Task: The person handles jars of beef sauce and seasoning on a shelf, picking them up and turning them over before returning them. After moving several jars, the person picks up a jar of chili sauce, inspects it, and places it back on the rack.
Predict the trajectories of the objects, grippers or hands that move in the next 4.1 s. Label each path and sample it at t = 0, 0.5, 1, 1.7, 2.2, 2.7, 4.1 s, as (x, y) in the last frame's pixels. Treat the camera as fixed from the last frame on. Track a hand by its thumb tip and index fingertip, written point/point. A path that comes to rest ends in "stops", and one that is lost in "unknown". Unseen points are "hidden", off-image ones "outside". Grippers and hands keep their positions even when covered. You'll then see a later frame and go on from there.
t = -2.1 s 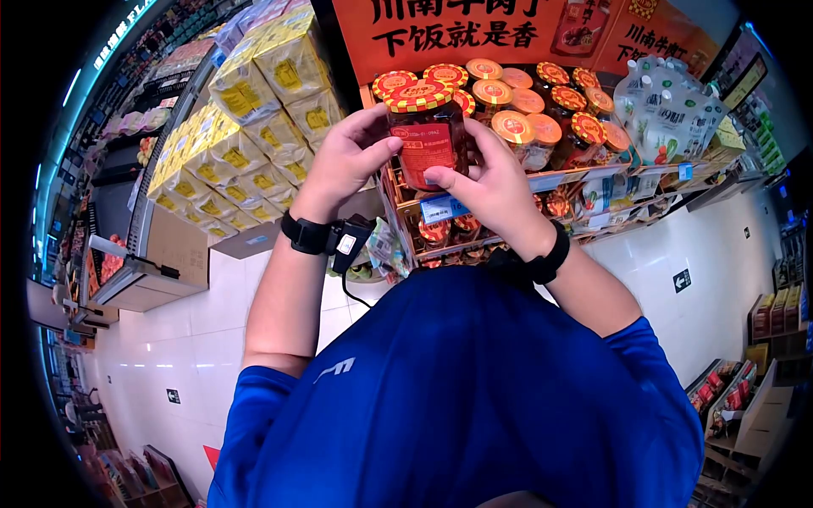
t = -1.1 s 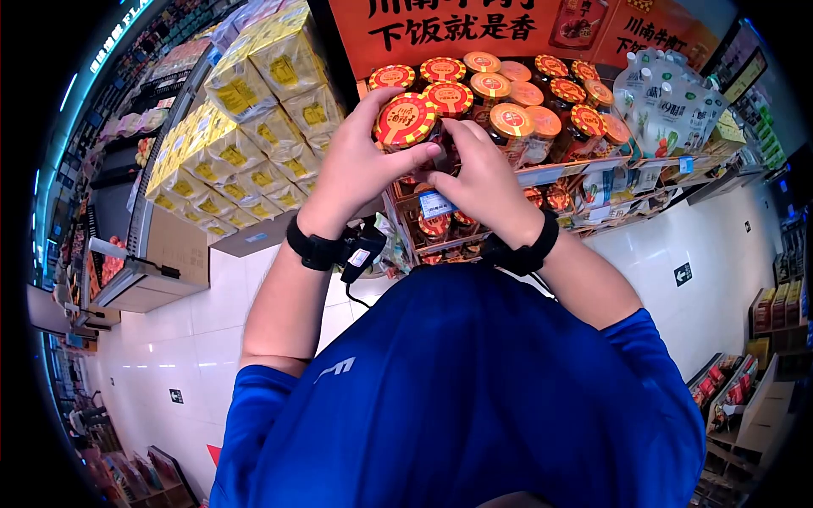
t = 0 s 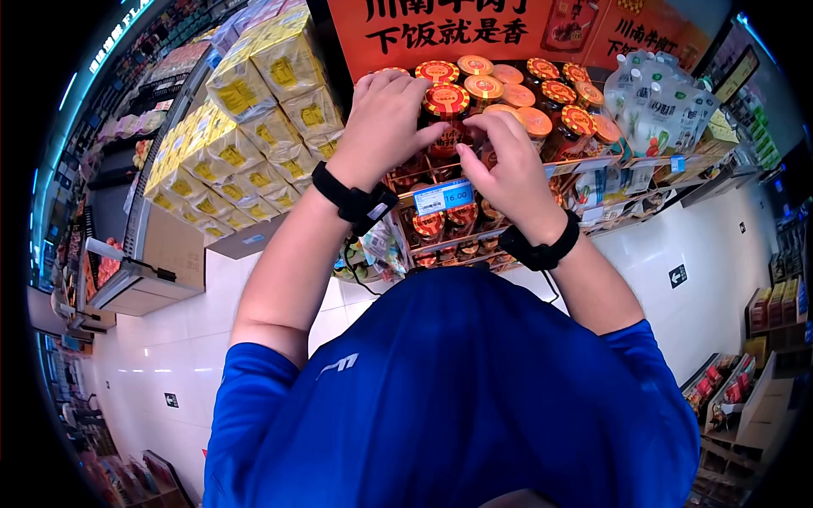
red sauce jar with red-and-yellow checkered lid: (445, 117) (447, 114) (452, 103) (469, 125) (411, 132) (447, 124) (410, 156)
left hand: (442, 124)/(426, 78) (451, 120)/(424, 80) (454, 97)/(422, 46) (454, 164)/(434, 117) (413, 143)/(412, 103) (459, 146)/(436, 111) (419, 182)/(390, 116)
right hand: (465, 146)/(472, 123) (475, 152)/(484, 130) (460, 155)/(483, 97) (454, 161)/(485, 103) (477, 132)/(454, 106) (430, 168)/(449, 99) (457, 94)/(451, 60)

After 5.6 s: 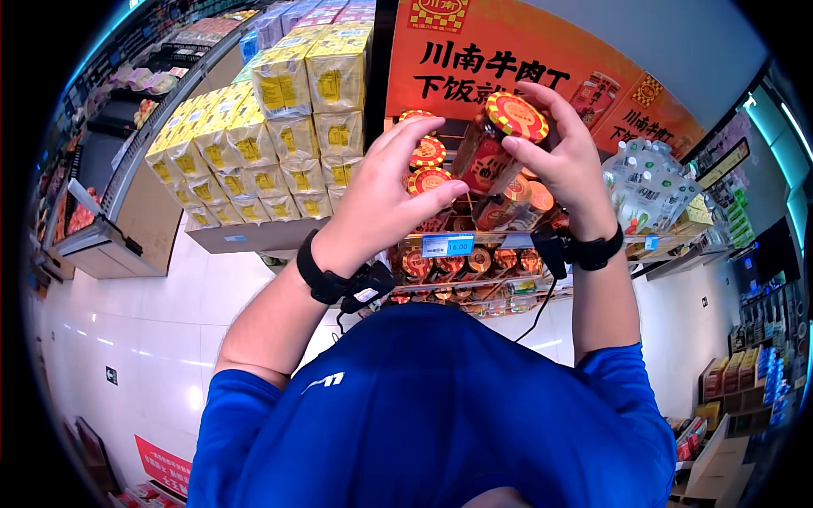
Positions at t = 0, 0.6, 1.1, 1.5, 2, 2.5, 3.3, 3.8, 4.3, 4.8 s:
red sauce jar with red-and-yellow checkered lid: (500, 140) (498, 200) (478, 195) (468, 197) (500, 178) (508, 148) (469, 168) (474, 178) hidden hidden
twin pack of orange-lidded sauce jars: (522, 202) (522, 202) (522, 202) (522, 202) (522, 202) (522, 202) (522, 202) (522, 202) (522, 202) (559, 207)
left hand: (461, 185)/(440, 121) (478, 204)/(494, 168) (474, 203)/(477, 171) (446, 197)/(469, 166) (497, 214)/(496, 132) (501, 199)/(496, 111) (452, 182)/(448, 141) (455, 183)/(453, 149) (508, 202)/(514, 163) (521, 209)/(511, 173)
right hand: (505, 137)/(518, 86) (534, 222)/(492, 160) (513, 199)/(508, 150) (530, 193)/(503, 161) (508, 197)/(512, 145) (515, 165)/(536, 100) (469, 178)/(468, 132) (480, 182)/(484, 138) (542, 219)/(554, 184) (533, 221)/(554, 194)

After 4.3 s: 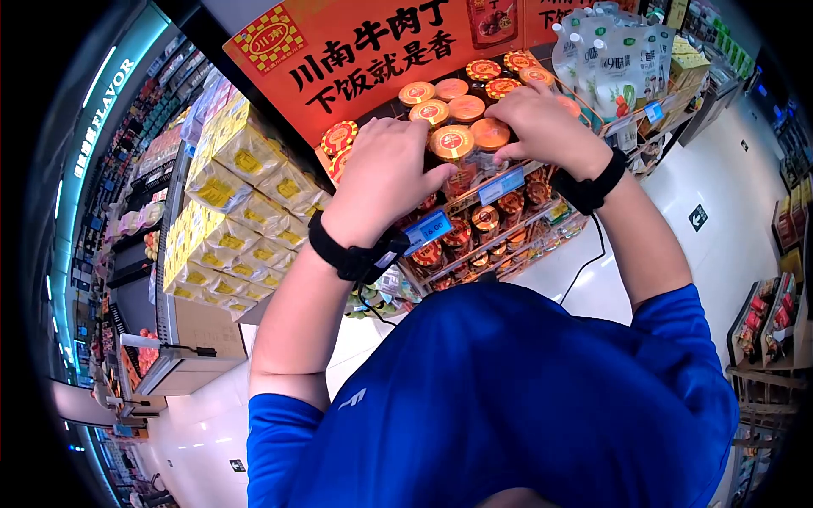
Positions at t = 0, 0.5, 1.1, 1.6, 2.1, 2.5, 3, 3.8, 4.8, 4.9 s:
twin pack of orange-lidded sauce jars: (473, 151) (473, 147) (467, 147) (409, 134) (409, 166) (431, 140) (451, 149) (466, 161) (474, 155) (472, 153)
left hand: (442, 167)/(426, 125) (467, 162)/(436, 133) (448, 131)/(419, 105) (464, 175)/(398, 109) (335, 186)/(410, 124) (355, 144)/(375, 119) (435, 191)/(412, 131) (472, 181)/(413, 118) (472, 171)/(445, 131) (471, 171)/(443, 133)
right hand: (502, 156)/(494, 113) (495, 162)/(502, 122) (482, 117)/(484, 101) (410, 182)/(437, 89) (433, 152)/(410, 104) (428, 160)/(469, 93) (478, 145)/(459, 88) (550, 135)/(488, 124) (506, 144)/(482, 127) (502, 144)/(480, 126)

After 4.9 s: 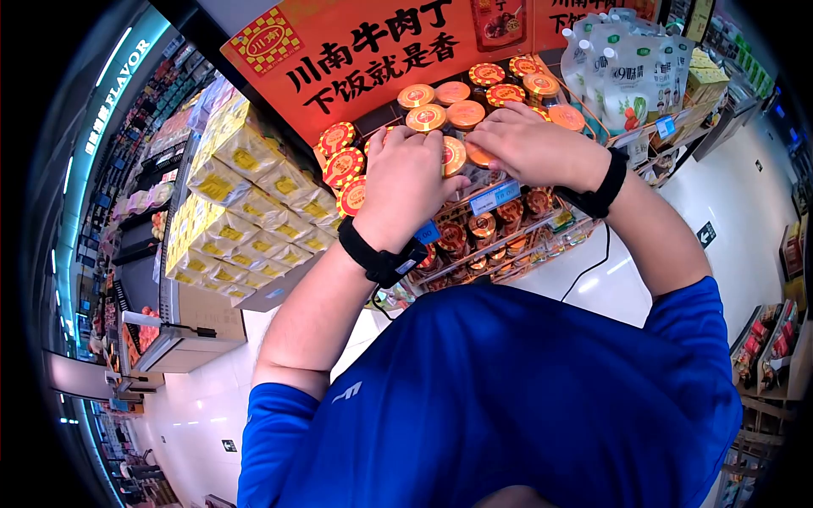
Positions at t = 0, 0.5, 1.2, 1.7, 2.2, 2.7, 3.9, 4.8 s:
twin pack of orange-lidded sauce jars: (446, 119) (442, 123) (430, 102) (456, 75) (474, 70) (470, 67) (485, 68) (457, 86)
left hand: (461, 182)/(435, 141) (450, 110)/(403, 108) (444, 94)/(400, 89) (473, 67)/(437, 46) (488, 63)/(457, 39) (512, 91)/(477, 41) (578, 95)/(495, 50) (461, 105)/(414, 56)
right hand: (497, 155)/(475, 135) (481, 118)/(474, 94) (473, 115)/(461, 82) (511, 49)/(488, 23) (537, 39)/(506, 14) (496, 62)/(472, 45) (519, 127)/(533, 30) (507, 86)/(481, 32)

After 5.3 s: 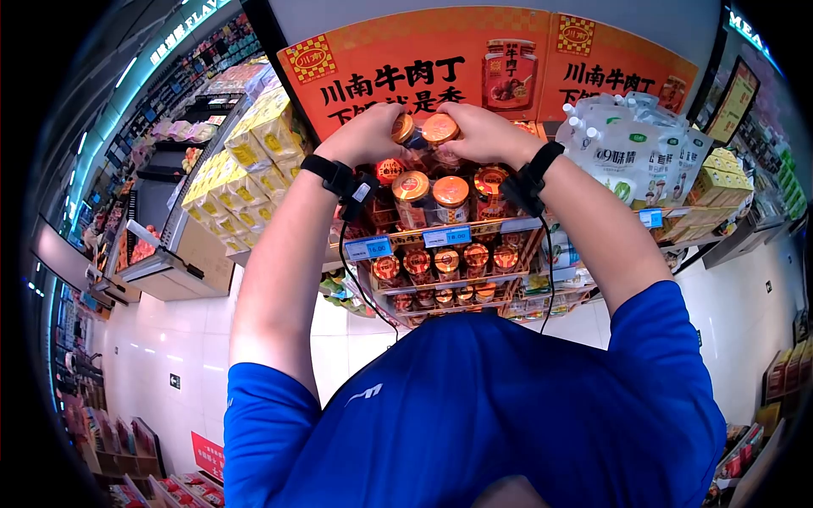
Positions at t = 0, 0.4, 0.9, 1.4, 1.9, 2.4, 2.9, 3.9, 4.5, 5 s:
twin pack of orange-lidded sauce jars: (423, 140) (431, 150) (441, 160) stops
left hand: (406, 155)/(402, 115) (410, 163)/(406, 132) (422, 171)/(422, 145) (408, 140)/(398, 138) (391, 180)/(386, 152) (384, 176)/(389, 145) (384, 179)/(375, 152) (391, 173)/(385, 140) (337, 203)/(358, 215) (315, 272)/(329, 282)
right hand: (443, 140)/(440, 110) (453, 157)/(446, 128) (472, 173)/(458, 146) (469, 173)/(466, 149) (469, 173)/(468, 156) (471, 197)/(470, 179) (472, 204)/(472, 187) (496, 205)/(493, 194) (509, 205)/(507, 196) (474, 277)/(475, 266)

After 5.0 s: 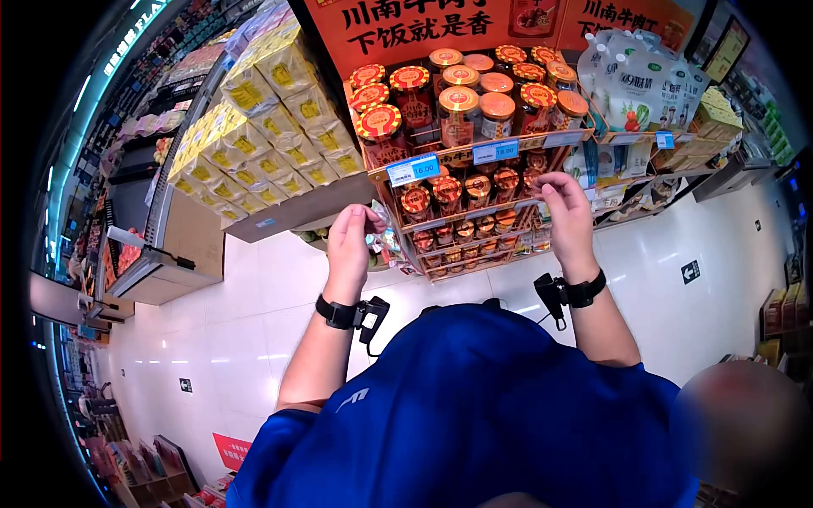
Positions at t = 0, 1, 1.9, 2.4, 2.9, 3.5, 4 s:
left hand: (357, 202)/(375, 212) (368, 349)/(386, 364) (226, 465)/(228, 458) (174, 401)/(178, 396) (148, 354)/(152, 352) (137, 259)/(139, 260) (128, 208)/(131, 208)
right hand: (541, 184)/(539, 174) (584, 268)/(591, 274) (250, 356)/(246, 348) (186, 286)/(185, 280) (160, 251)/(161, 247) (163, 201)/(164, 196) (176, 143)/(177, 140)

